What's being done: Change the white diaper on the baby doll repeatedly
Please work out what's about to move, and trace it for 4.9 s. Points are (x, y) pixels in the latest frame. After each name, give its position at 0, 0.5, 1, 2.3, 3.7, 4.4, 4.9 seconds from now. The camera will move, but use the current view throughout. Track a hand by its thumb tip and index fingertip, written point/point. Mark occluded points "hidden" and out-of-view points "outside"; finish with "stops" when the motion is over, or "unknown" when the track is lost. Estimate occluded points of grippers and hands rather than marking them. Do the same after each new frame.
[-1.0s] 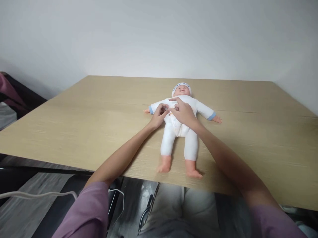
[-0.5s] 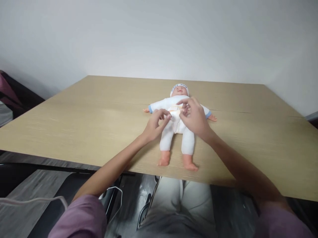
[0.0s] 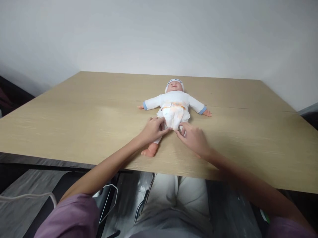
baby doll in white outfit: (174, 108) (174, 108) (174, 108) (174, 108) (174, 108) (205, 179) outside
white diaper with orange print: (173, 116) (174, 116) (174, 116) (174, 117) (174, 118) (224, 198) outside
left hand: (172, 129)/(163, 129) (170, 128)/(168, 127) (170, 127)/(166, 125) (168, 120)/(168, 120) (158, 107)/(153, 98) (165, 180)/(153, 166) outside
right hand: (178, 131)/(179, 131) (175, 135)/(175, 129) (175, 133)/(178, 128) (181, 126)/(182, 124) (190, 107)/(195, 98) (210, 144)/(205, 132) (204, 219)/(194, 203)

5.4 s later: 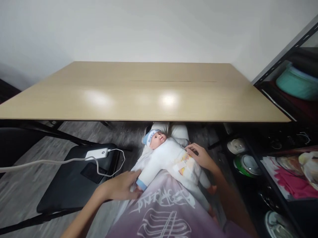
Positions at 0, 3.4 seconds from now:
left hand: (140, 192)/(137, 183) (182, 167)/(185, 158)
right hand: (188, 149)/(185, 150) (193, 163)/(193, 160)

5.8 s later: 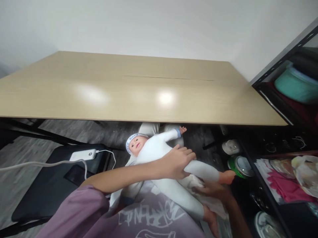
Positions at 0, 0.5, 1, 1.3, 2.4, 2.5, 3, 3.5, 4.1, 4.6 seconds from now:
baby doll in white outfit: (163, 159) (157, 169) (156, 170) (157, 169) (149, 175) (148, 177) (157, 139) (161, 124) (158, 95) (158, 80)
white diaper with orange print: hidden (176, 137) (174, 134) (172, 132) stops
left hand: (189, 173)/(193, 162) (181, 191)/(185, 179) (180, 193)/(184, 181) (181, 194)/(184, 180) (138, 191)/(141, 189) (126, 184)/(122, 178) (133, 139)/(131, 128) (141, 116)/(140, 109) (140, 92)/(133, 91) (142, 77)/(134, 75)

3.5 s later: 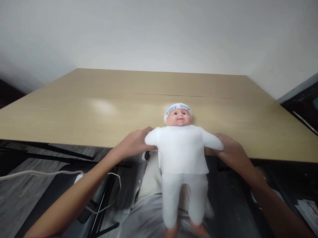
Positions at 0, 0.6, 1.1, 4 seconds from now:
baby doll in white outfit: (183, 162) (174, 116) (173, 96) (173, 90)
left hand: (157, 146)/(155, 135) (154, 114)/(145, 111) (156, 96)/(147, 93) unknown
right hand: (210, 143)/(208, 139) (194, 115)/(200, 116) (193, 99)/(195, 95) unknown

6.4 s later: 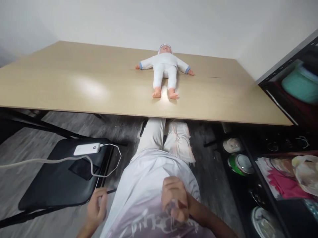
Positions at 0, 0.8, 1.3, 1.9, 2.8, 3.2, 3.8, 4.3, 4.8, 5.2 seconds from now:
white diaper with orange print: (179, 140) (179, 140) (179, 140) (179, 140) (179, 140) (181, 140) (171, 125) (165, 118) (164, 115) (165, 115)
left hand: (107, 191)/(105, 193) (83, 158)/(79, 160) (81, 166)/(76, 167) unknown
right hand: (158, 217)/(166, 211) (146, 201)/(152, 204) (148, 198)/(152, 202) (148, 191)/(150, 198) (190, 146)/(190, 146) (186, 140)/(185, 144) (175, 132)/(177, 131) (170, 117)/(172, 105) (159, 112)/(155, 100) (158, 112)/(155, 101)

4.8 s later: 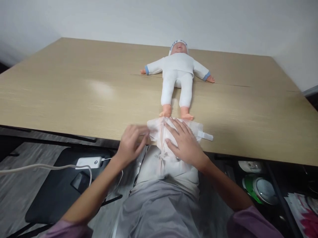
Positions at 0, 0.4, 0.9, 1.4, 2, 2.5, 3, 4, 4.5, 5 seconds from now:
baby doll in white outfit: (178, 70) (178, 70) (177, 70) (178, 63) (176, 65) (177, 71) stops
white diaper with orange print: (174, 147) (175, 144) (173, 142) (174, 119) (173, 100) (172, 101) (172, 101) (175, 85) (174, 84) (174, 94)
left hand: (148, 136)/(152, 131) (165, 108)/(186, 106) (183, 103)/(191, 101) (196, 53)/(196, 40) (192, 62)/(192, 44) (173, 98)/(176, 84) (153, 104)/(161, 100) (167, 68)/(161, 76) (169, 64)/(165, 69) (164, 70)/(163, 80)
right hand: (167, 140)/(163, 124) (167, 139)/(163, 125) (166, 139)/(163, 122) (164, 102)/(163, 92) (175, 86)/(173, 85) (187, 98)/(180, 84) (196, 105)/(185, 106) (187, 75)/(184, 78) (183, 66)/(179, 73) (190, 80)/(192, 83)

